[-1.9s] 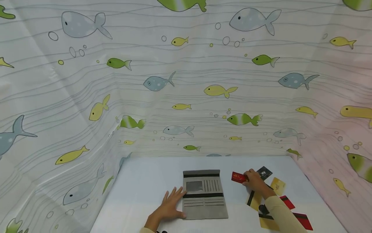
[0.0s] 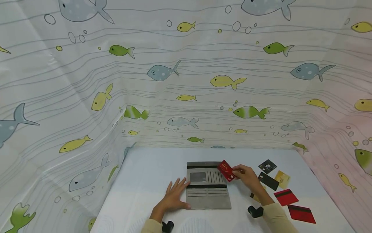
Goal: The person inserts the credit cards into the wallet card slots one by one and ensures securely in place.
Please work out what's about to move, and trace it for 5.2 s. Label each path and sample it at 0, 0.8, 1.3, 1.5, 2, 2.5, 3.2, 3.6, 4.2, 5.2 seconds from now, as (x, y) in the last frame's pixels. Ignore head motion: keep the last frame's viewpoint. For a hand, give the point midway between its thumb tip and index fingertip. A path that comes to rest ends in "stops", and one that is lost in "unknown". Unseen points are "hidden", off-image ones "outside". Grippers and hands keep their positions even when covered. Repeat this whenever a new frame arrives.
red VIP card: (227, 171) (204, 177) (199, 180) (198, 181) (198, 183) (197, 184) (197, 187) (197, 187) stops
right hand: (230, 172) (207, 177) (201, 179) (200, 180) (199, 180) (198, 181) (197, 183) (197, 186) (196, 187) (196, 190)

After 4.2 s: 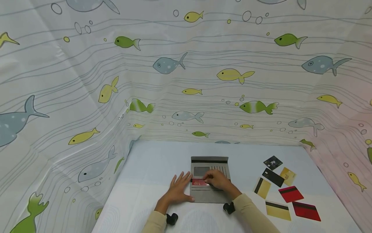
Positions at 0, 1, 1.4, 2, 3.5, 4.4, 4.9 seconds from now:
right hand: (200, 182) (200, 184) (200, 184) (200, 184) (201, 183) (211, 178) (237, 176)

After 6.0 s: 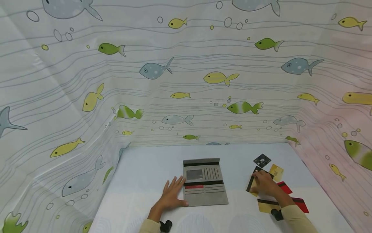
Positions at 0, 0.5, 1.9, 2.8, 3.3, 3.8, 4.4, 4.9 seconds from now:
gold card with black stripe: (254, 185) (254, 185) (250, 187) (236, 180) (229, 181) (219, 179) (208, 178) (200, 179)
right hand: (249, 184) (250, 185) (249, 178) (240, 176) (234, 178) (225, 177) (214, 176) (205, 178)

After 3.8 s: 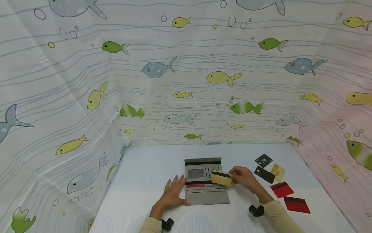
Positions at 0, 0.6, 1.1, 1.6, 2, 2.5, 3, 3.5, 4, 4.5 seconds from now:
gold card with black stripe: (221, 179) (211, 177) (202, 178) (196, 180) (196, 182) (196, 183) (196, 184) stops
right hand: (226, 176) (216, 176) (207, 177) (201, 179) (201, 181) stops

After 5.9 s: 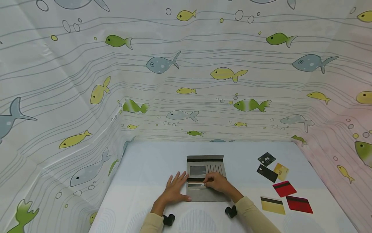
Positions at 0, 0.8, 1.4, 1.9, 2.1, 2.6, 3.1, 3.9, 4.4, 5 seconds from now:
right hand: (201, 185) (201, 186) (201, 186) (200, 188) (200, 186) (213, 173) (241, 169) (273, 173) (270, 177) (271, 178)

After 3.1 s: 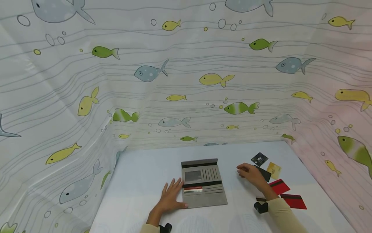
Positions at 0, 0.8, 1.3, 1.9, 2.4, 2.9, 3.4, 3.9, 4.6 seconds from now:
plain black chip card: (263, 173) (263, 173) (261, 173) (262, 174) (262, 174) (262, 174) (262, 173) (261, 174) (243, 173)
right hand: (235, 170) (266, 173) (263, 177) (264, 178) (265, 178) (264, 177) (264, 177) (266, 174) (249, 173)

